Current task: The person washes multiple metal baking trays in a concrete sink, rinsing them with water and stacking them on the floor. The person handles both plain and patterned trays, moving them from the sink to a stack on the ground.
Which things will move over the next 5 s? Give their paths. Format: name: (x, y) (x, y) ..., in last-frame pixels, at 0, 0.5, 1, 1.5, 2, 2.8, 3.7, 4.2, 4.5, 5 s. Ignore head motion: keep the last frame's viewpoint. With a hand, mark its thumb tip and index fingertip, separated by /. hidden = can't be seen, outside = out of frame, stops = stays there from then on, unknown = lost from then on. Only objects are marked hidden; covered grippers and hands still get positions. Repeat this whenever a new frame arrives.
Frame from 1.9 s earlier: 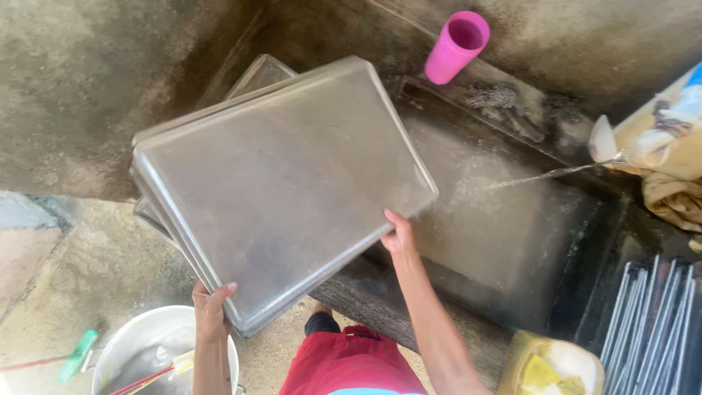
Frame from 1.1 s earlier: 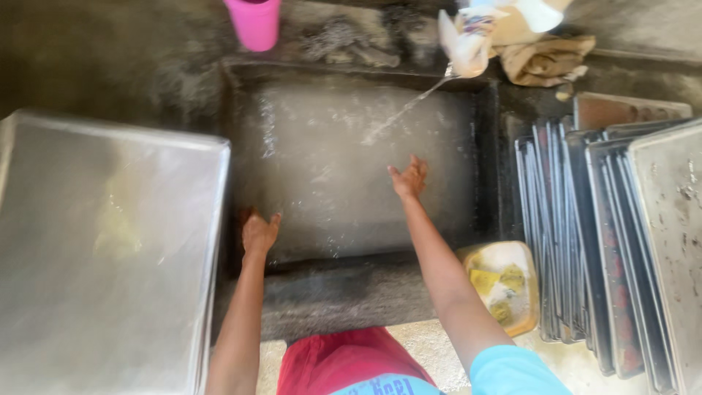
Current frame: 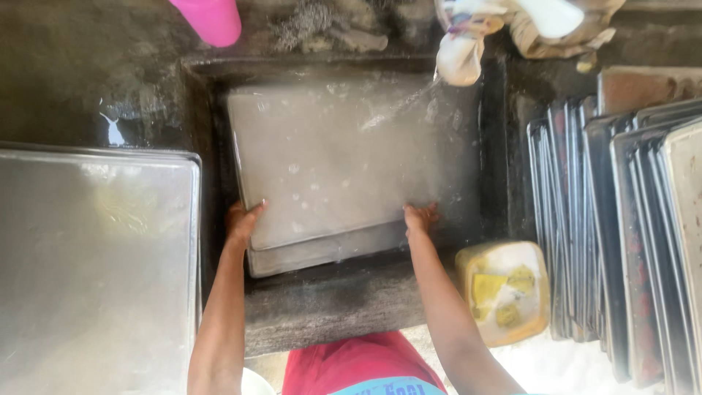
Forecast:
bunch of metal baking trays: (335, 170) (344, 169) (318, 179) (194, 269) (128, 295) (91, 286) stops
bunch of metal baking trays: hidden hidden hidden hidden hidden hidden hidden hidden (325, 210) (338, 187)
white plastic faucet handle: (548, 15) (548, 15) (548, 15) (548, 15) (548, 15) (328, 58) (374, 40) stops
left hand: (268, 208)/(256, 208) (276, 205)/(272, 187) (266, 246)/(258, 230) outside outside (284, 225)/(257, 215) (253, 220)/(227, 226) (262, 224)/(240, 232) (259, 225)/(237, 238) (283, 209)/(271, 214)
right hand: (405, 206)/(436, 206) (421, 210)/(425, 221) (405, 199)/(397, 198) (325, 233)/(319, 223) (210, 234)/(217, 228) (327, 86)/(344, 43) (412, 206)/(431, 196) (411, 198)/(432, 194) (401, 197)/(420, 196) (416, 216)/(420, 221)

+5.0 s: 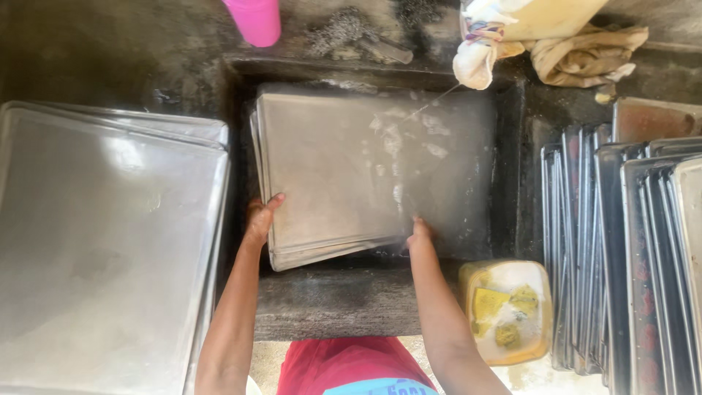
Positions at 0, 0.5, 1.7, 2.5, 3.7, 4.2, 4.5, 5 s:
bunch of metal baking trays: (340, 176) (353, 194) (109, 259) (109, 259) (109, 259) (109, 259) (109, 259) hidden
bunch of metal baking trays: hidden hidden hidden hidden (339, 165) (272, 198) (209, 235) (141, 255)
left hand: (283, 194)/(272, 199) (305, 264)/(303, 243) (206, 316)/(180, 307) (286, 215)/(268, 212) (289, 213)/(286, 195) (230, 342)/(214, 323) outside (157, 373)/(138, 391)
right hand: (417, 209)/(421, 214) (415, 225)/(409, 226) (318, 158)/(321, 146) (422, 191)/(447, 186) (399, 203)/(403, 207) (386, 211)/(376, 206) (324, 229)/(318, 204) (278, 182)/(284, 187)

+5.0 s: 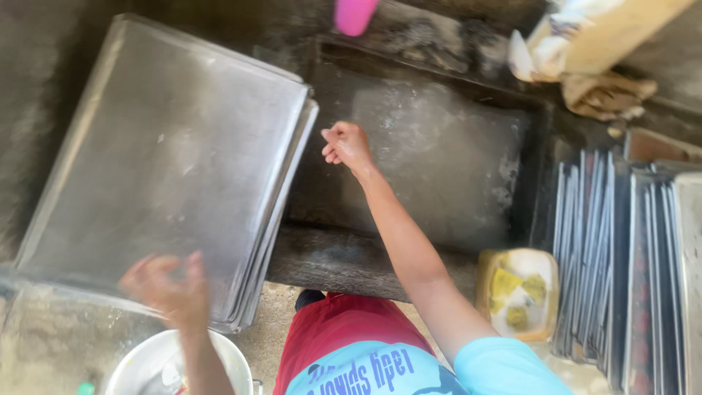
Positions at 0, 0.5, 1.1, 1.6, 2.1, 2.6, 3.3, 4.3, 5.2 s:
stack of metal baking trays: hidden hidden hidden (382, 172) (379, 154) (369, 154) (226, 242) (224, 202) (223, 198)
left hand: (196, 257)/(177, 267) (348, 175)/(330, 157) (330, 186)/(311, 180) (333, 185)/(314, 182) (342, 181)/(340, 175) (363, 223)/(352, 200) (228, 353)/(225, 331) (152, 191)/(117, 199) (163, 178)/(130, 166)
right hand: (326, 133)/(328, 140) (419, 191)/(443, 183) (439, 190)/(450, 198) (433, 194)/(428, 201) (434, 193)/(422, 192) (433, 184)/(418, 183) (327, 206)/(331, 186) (296, 211)/(305, 208) (289, 226)/(297, 218)

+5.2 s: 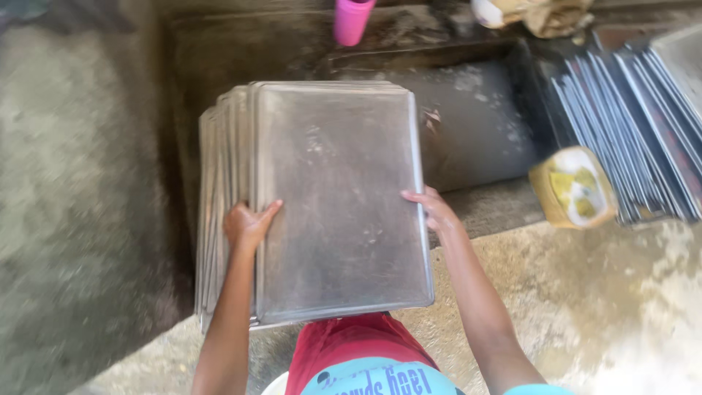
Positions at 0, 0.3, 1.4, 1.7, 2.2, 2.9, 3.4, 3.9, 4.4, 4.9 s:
stack of metal baking trays: (335, 200) (310, 203) outside outside outside outside outside outside outside outside
left hand: (281, 205)/(247, 212) (262, 211)/(248, 212) outside outside outside outside outside outside outside outside
right hand: (403, 192)/(401, 188) (391, 189)/(395, 192) outside outside outside outside outside outside outside outside

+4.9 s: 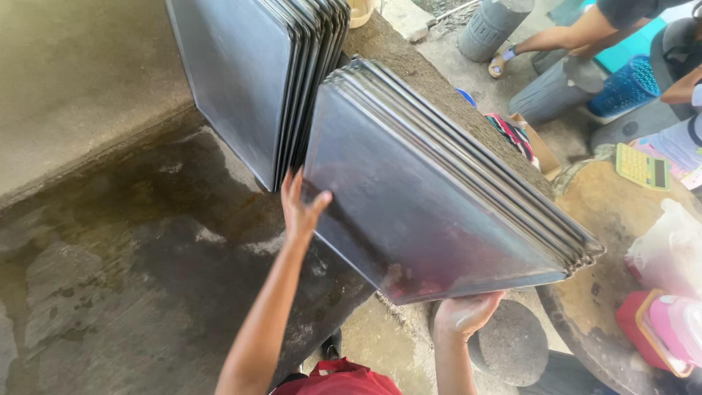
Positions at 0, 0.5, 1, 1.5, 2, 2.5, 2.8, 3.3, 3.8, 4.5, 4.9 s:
stack of metal baking trays: (428, 197) (426, 180) (398, 169) (402, 177) (402, 177) (402, 177) (402, 177) (402, 177) (402, 177) hidden hidden
left hand: (334, 196)/(299, 169) (360, 240)/(318, 214) (332, 244)/(292, 219) (297, 274)/(269, 247) (248, 329)/(230, 302) outside/(192, 378) outside outside outside outside outside
right hand: (501, 292)/(500, 269) (432, 276)/(488, 276) (416, 293)/(461, 287) (357, 314)/(360, 285) (292, 349)/(284, 308) (262, 364)/(237, 326) (247, 383)/(215, 357) outside outside outside outside

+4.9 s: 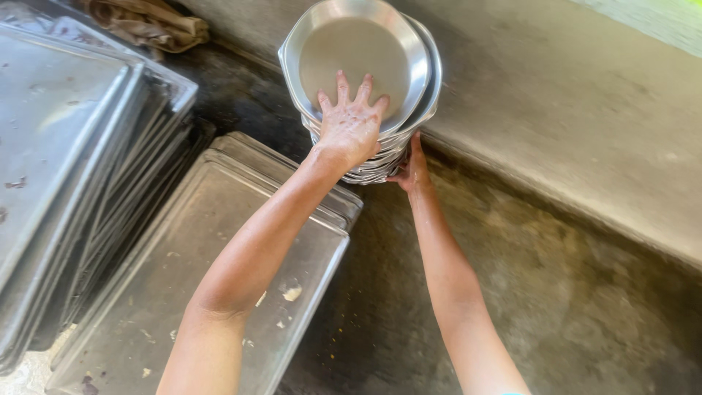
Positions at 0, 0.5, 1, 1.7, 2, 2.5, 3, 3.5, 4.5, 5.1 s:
stack of round metal pie pans: (360, 90) (260, 53) (235, 44) (256, 72) (256, 72) (256, 72) (256, 72) (256, 72) hidden hidden
left hand: (371, 148)/(384, 101) (250, 80)/(286, 54) (223, 52)/(246, 31) (166, 172)/(181, 135) (154, 352)/(158, 298) outside outside outside outside outside
right hand: (419, 133)/(401, 139) (339, 101)/(331, 112) (315, 86)/(304, 98) (260, 180)/(257, 172) (198, 290)/(195, 278) outside outside outside outside outside

